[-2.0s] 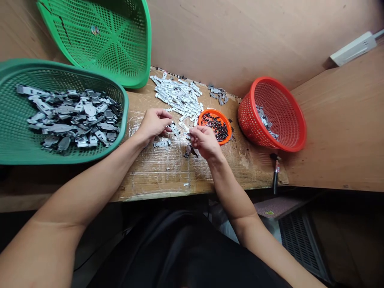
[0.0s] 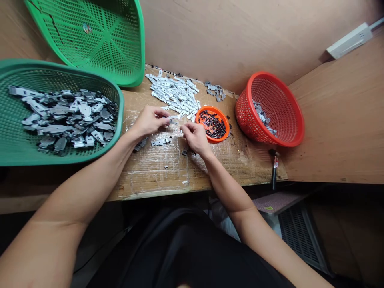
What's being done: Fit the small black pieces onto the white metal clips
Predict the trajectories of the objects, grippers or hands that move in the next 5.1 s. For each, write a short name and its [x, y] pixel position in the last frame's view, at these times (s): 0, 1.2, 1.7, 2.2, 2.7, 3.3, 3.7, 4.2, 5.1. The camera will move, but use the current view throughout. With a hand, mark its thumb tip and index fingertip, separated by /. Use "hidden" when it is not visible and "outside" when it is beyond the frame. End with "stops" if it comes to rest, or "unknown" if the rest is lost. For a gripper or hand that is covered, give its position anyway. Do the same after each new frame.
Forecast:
white metal clip plate: [173, 118] [177, 121] [178, 122] [178, 123] [178, 122] [175, 119] [173, 124] [177, 127] [178, 133]
narrow white metal strip: [178, 117] [180, 119] [181, 123] [181, 125] [181, 124] [179, 121] hidden hidden hidden
left hand: [171, 122]/[172, 119] [174, 123]/[177, 119] [175, 123]/[178, 119] [176, 124]/[178, 118] [177, 123]/[179, 117] [177, 124]/[179, 117] [180, 126]/[180, 125] [183, 128]/[182, 127] [185, 126]/[177, 135]
right hand: [178, 127]/[179, 134] [183, 123]/[185, 128] [180, 116]/[182, 130] [181, 119]/[184, 130] [178, 121]/[184, 129] [178, 119]/[183, 127] [177, 126]/[180, 130] [180, 123]/[182, 129] [181, 131]/[178, 133]

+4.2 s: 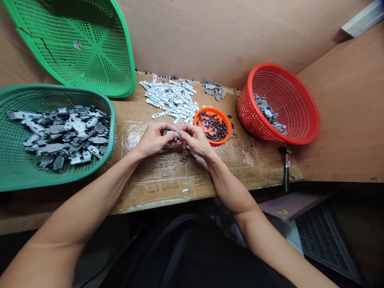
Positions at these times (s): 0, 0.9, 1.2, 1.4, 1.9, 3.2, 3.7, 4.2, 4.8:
white metal clip plate: [173, 134] [175, 141] [178, 135] [178, 135] [179, 139] hidden hidden hidden hidden
left hand: [179, 135]/[179, 133] [179, 134]/[174, 143] [179, 137]/[174, 143] [179, 136]/[175, 142] [178, 141]/[173, 147] [184, 150]/[186, 151] [110, 105]/[117, 108] [187, 161]/[181, 156] [186, 156]/[188, 159]
right hand: [174, 131]/[178, 136] [178, 139]/[174, 141] [175, 142]/[174, 131] [176, 139]/[175, 133] [180, 141]/[183, 145] [171, 142]/[168, 138] [205, 122]/[203, 123] [205, 129]/[204, 126] [206, 130]/[206, 130]

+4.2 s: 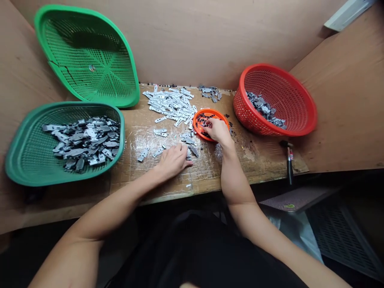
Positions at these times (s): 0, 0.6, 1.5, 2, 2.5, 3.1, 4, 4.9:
white metal clip plate: hidden hidden [174, 140] [172, 137] [173, 138] [177, 143] [164, 132] [162, 132]
left hand: [189, 159]/[184, 154] [188, 154]/[190, 157] [177, 132]/[173, 133] [171, 132]/[170, 133] [172, 132]/[170, 134] [176, 136]/[175, 138] [164, 125]/[159, 128] [160, 127]/[159, 128]
right hand: [204, 129]/[203, 127] [205, 129]/[205, 130] [177, 144]/[179, 144] [210, 126]/[208, 127] [203, 129]/[203, 130] [172, 138]/[179, 139] [187, 128]/[186, 132] [183, 130]/[184, 132]

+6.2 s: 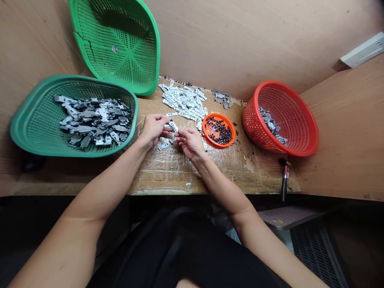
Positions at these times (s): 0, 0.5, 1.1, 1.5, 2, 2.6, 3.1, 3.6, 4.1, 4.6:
white metal clip plate: [173, 126] [173, 126] [173, 126] [173, 127] [173, 128] [173, 126] [173, 126] [176, 127] [173, 127] [181, 134]
left hand: [171, 120]/[171, 121] [172, 119]/[171, 121] [172, 120]/[171, 122] [173, 120]/[172, 122] [175, 120]/[172, 122] [173, 121]/[172, 122] [173, 121]/[170, 123] [177, 123]/[172, 124] [183, 131]/[178, 130] [186, 134]/[179, 139]
right hand: [177, 129]/[180, 131] [182, 127]/[185, 130] [178, 128]/[182, 132] [181, 125]/[185, 129] [180, 127]/[184, 131] [176, 128]/[180, 132] [176, 128]/[181, 136] [177, 131]/[182, 135] [175, 131]/[179, 137] [182, 136]/[179, 137]

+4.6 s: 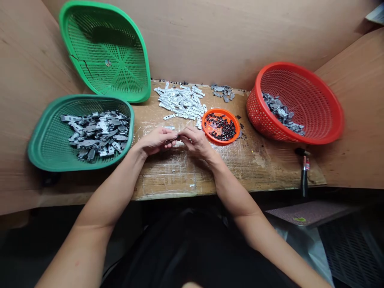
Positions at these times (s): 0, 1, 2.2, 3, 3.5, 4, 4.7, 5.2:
white metal clip plate: [178, 137] [186, 140] hidden hidden hidden hidden hidden hidden
white metal clip plate: hidden hidden hidden [182, 128] [185, 132] [184, 134] [181, 133] [185, 136]
left hand: [182, 137]/[176, 142] [190, 139]/[184, 144] [200, 154]/[200, 155] [182, 131]/[181, 129] [182, 131]/[182, 126] [184, 129]/[178, 128] [182, 126]/[177, 128] [185, 128]/[180, 130]
right hand: [180, 138]/[177, 140] [181, 130]/[191, 140] [218, 126]/[214, 126] [211, 131]/[208, 132] [193, 135]/[195, 135] [186, 138]/[188, 138] [209, 119]/[205, 121] [198, 130]/[199, 128]

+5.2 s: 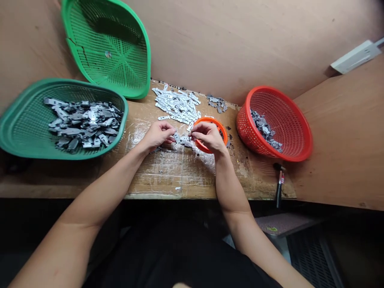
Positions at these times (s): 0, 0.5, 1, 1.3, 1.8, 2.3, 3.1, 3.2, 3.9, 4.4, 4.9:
white metal clip plate: [177, 138] [178, 140] [178, 141] [179, 141] [177, 138] [165, 124] [168, 130] [168, 130] [168, 130] [173, 133] [172, 133]
narrow white metal strip: hidden hidden hidden hidden hidden hidden hidden hidden [189, 129] [176, 132] [175, 135]
left hand: [178, 131]/[173, 132] [179, 134]/[176, 135] [178, 134]/[175, 135] [178, 133]/[175, 134] [176, 131]/[172, 132] [164, 118]/[159, 120] [169, 122]/[163, 124] [169, 123]/[164, 124] [169, 124]/[164, 125] [171, 126]/[167, 128] [172, 126]/[168, 127]
right hand: [191, 135]/[191, 133] [179, 138]/[182, 136] [175, 137]/[178, 137] [175, 133]/[180, 137] [181, 132]/[185, 137] [190, 121]/[187, 122] [188, 124]/[181, 123] [188, 124]/[179, 122] [197, 131]/[199, 134] [174, 132]/[178, 140] [172, 133]/[177, 141]

